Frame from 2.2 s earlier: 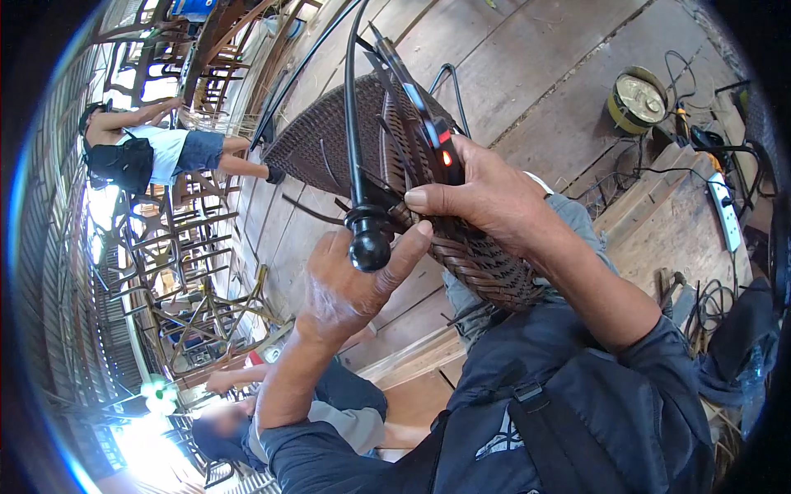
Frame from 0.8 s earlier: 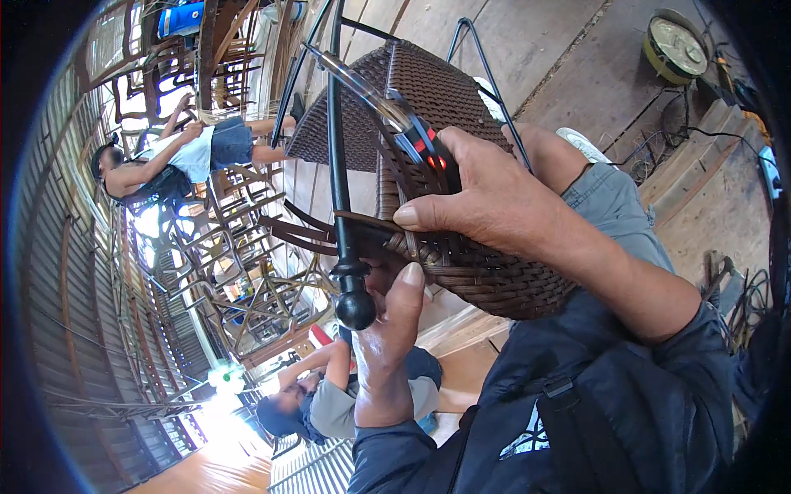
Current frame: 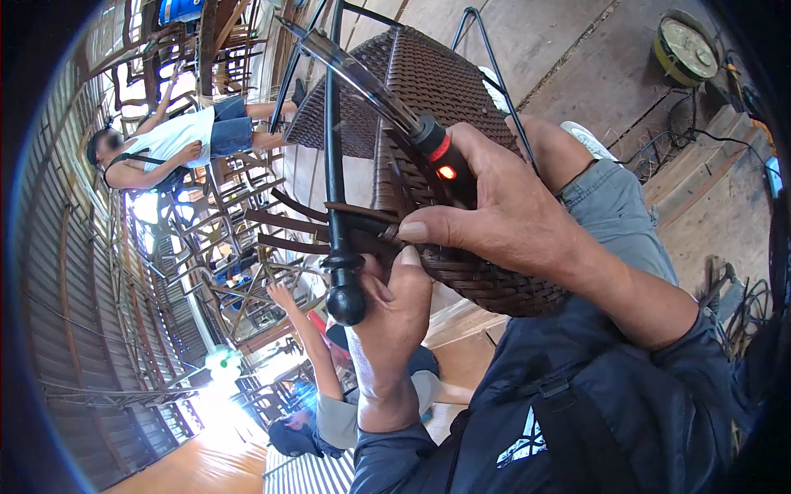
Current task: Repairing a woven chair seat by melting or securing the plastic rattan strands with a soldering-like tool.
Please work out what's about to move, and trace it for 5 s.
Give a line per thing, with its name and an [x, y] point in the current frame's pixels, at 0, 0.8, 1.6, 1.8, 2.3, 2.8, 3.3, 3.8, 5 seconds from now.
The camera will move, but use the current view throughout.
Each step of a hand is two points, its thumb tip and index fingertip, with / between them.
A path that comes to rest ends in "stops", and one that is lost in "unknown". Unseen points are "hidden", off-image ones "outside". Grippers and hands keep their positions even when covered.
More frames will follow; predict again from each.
soldering iron with black and red handle: [414, 126] [399, 148] [397, 152] [392, 155] [390, 157] [592, 203] [559, 244] [561, 248] [574, 230]
brown woven chair with black metal frame: [408, 167] [409, 178] [407, 183] [406, 185] [400, 187] [404, 182] [418, 176] [423, 173] [426, 172]
left hand: [410, 248]/[389, 217] [405, 245]/[384, 218] [408, 241]/[389, 211] [399, 246]/[384, 216] [403, 249]/[388, 217] [399, 259]/[385, 230] [407, 245]/[396, 237] [404, 242]/[397, 234] [410, 239]/[399, 225]
right hand: [411, 225]/[432, 164] [424, 234]/[425, 175] [425, 226]/[432, 176] [423, 226]/[430, 179] [424, 226]/[431, 182] [617, 261]/[621, 193] [592, 281]/[606, 237] [591, 287]/[610, 241] [632, 253]/[609, 204]

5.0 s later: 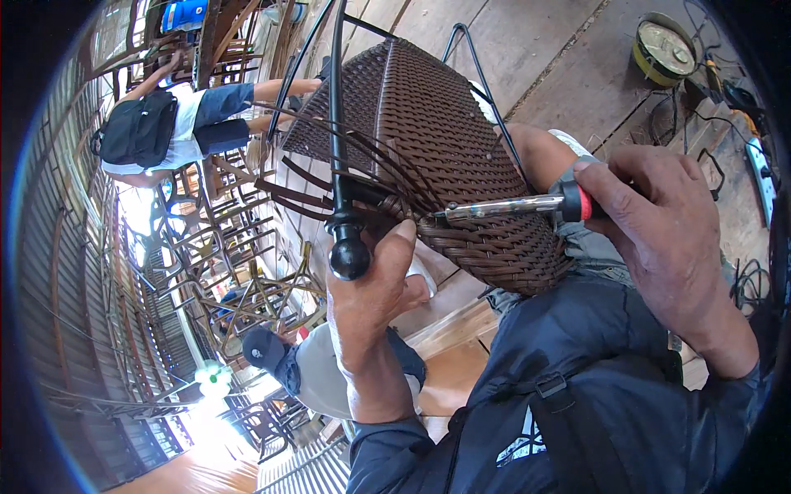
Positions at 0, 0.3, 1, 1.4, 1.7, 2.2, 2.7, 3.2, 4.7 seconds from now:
soldering iron with black and red handle: [556, 203] [550, 201] [516, 248] [382, 371] [406, 311] [426, 268] [425, 238] [435, 407] [600, 143]
right hand: [615, 223]/[585, 171] [604, 225]/[578, 171] [604, 222]/[563, 173] [559, 183]/[546, 141] [561, 153]/[544, 108] [557, 114]/[530, 66] [584, 133]/[554, 76] [582, 129]/[535, 49] [611, 169]/[608, 140]

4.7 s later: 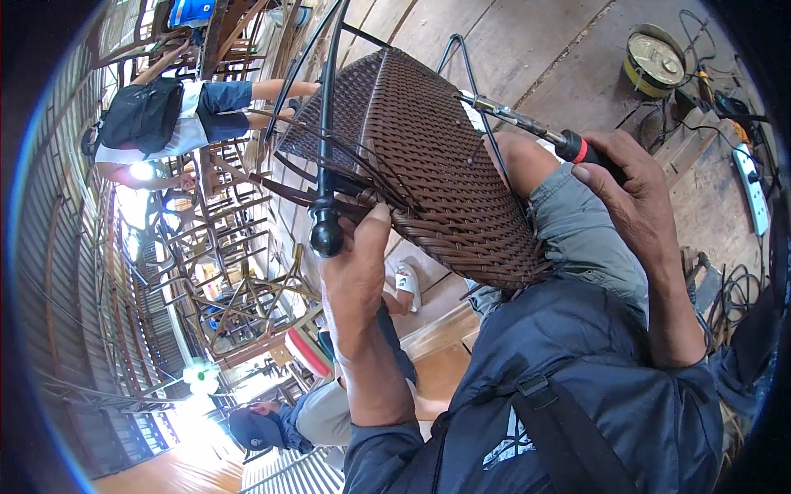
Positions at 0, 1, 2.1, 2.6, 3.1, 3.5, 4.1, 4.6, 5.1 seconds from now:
soldering iron with black and red handle: [556, 140] [522, 113] [660, 77] [660, 77] [660, 77] [660, 77] [660, 77] hidden hidden
brown woven chair with black metal frame: [405, 161] [402, 161] [421, 168] [451, 173] [410, 156] [418, 164] [417, 163] [410, 162] [419, 173]
metal snips with dark handles: [707, 290] [707, 290] [707, 290] [706, 292] [721, 304] [656, 323] [456, 220] [438, 218] [630, 234]
left hand: [376, 209]/[369, 195] [397, 216]/[363, 193] [269, 274]/[280, 245] [281, 179]/[290, 146] [339, 153]/[338, 134] [400, 153]/[377, 136] [408, 154]/[369, 144] [393, 188]/[365, 178] [344, 105]/[338, 79]
right hand: [583, 170]/[581, 143] [561, 156]/[557, 138] [670, 96]/[674, 92] [678, 310]/[690, 292] [715, 299]/[713, 297] [635, 305]/[634, 256] [455, 244]/[485, 201] [442, 242]/[478, 203] [623, 227]/[645, 213]

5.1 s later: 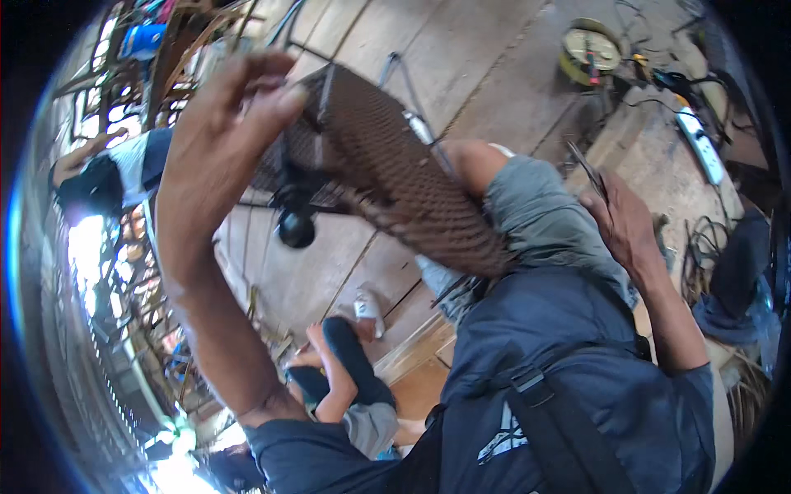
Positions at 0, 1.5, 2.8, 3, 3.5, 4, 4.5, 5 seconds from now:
soldering iron with black and red handle: hidden [515, 167] [440, 189] [441, 198] [451, 200] [449, 205] [448, 205] [449, 193]
brown woven chair with black metal frame: [377, 167] [359, 169] [365, 168] [364, 172] [367, 166] stops
left hand: [301, 100]/[292, 82] [345, 151]/[346, 123] [359, 148]/[335, 138] [356, 150]/[333, 144] [357, 145]/[333, 138] stops
right hand: [579, 201]/[596, 186] [570, 209]/[556, 179] [526, 257]/[521, 217] [527, 260]/[518, 217] [537, 268]/[516, 208] [536, 271]/[511, 210] [533, 267]/[529, 217] [538, 254]/[533, 221]

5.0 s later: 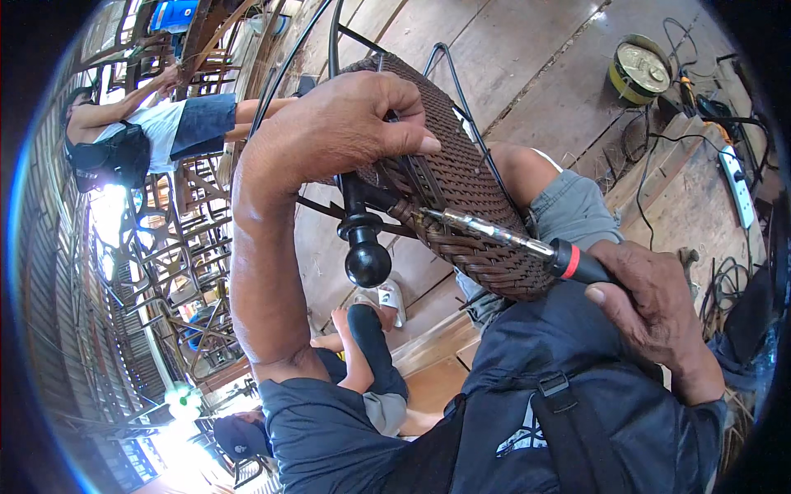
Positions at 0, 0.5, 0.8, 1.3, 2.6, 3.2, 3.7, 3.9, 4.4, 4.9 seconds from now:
soldering iron with black and red handle: [549, 253] [545, 256] [540, 259] [542, 257] [544, 266] [534, 265] [530, 271] [537, 275] [531, 272] [624, 211]
left hand: [430, 149]/[400, 138] [428, 149]/[400, 137] [428, 148]/[399, 136] [427, 147]/[399, 136] [428, 150]/[398, 137] [422, 147]/[394, 136] [346, 74]/[334, 61] [212, 397]/[233, 347] [370, 265]/[400, 235] [383, 241]/[419, 212]
right hand: [593, 295]/[594, 261] [588, 296]/[589, 263] [583, 296]/[584, 268] [582, 297]/[582, 270] [581, 305]/[577, 286] [576, 303]/[574, 283] [569, 314]/[570, 284] [573, 316]/[576, 283] [573, 322]/[581, 280] [636, 274]/[642, 235]

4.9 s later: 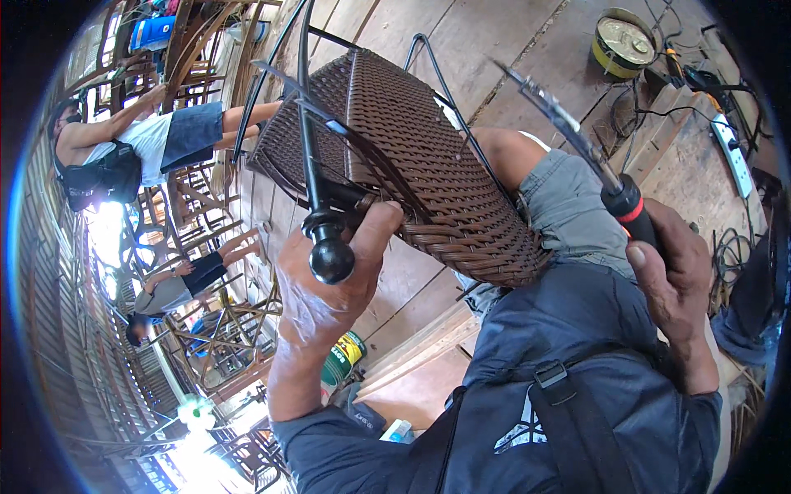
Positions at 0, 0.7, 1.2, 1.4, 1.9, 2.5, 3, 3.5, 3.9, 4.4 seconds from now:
soldering iron with black and red handle: [611, 183] [350, 103] [368, 80] [379, 70] [397, 76] [435, 61] [415, 158] [423, 126] [444, 177] [459, 94]
brown woven chair with black metal frame: [395, 158] [389, 167] [386, 161] [383, 168] [398, 156] [399, 148] [386, 152] [381, 154] [378, 159] [390, 147]
left hand: [365, 234]/[394, 202] [349, 218]/[348, 189] [371, 198]/[342, 173] [371, 200]/[336, 172] [332, 242]/[338, 180] [379, 276]/[331, 250] [451, 265]/[371, 232] [358, 261]/[341, 229] [379, 217]/[357, 213] [343, 236]/[311, 224]
right hand: [629, 248]/[632, 207] [373, 185]/[391, 144] [387, 158]/[390, 136] [391, 155]/[395, 139] [404, 142]/[395, 147] [426, 122]/[419, 123] [443, 233]/[440, 202] [428, 208]/[426, 191] [453, 228]/[432, 195] [451, 158]/[447, 153]

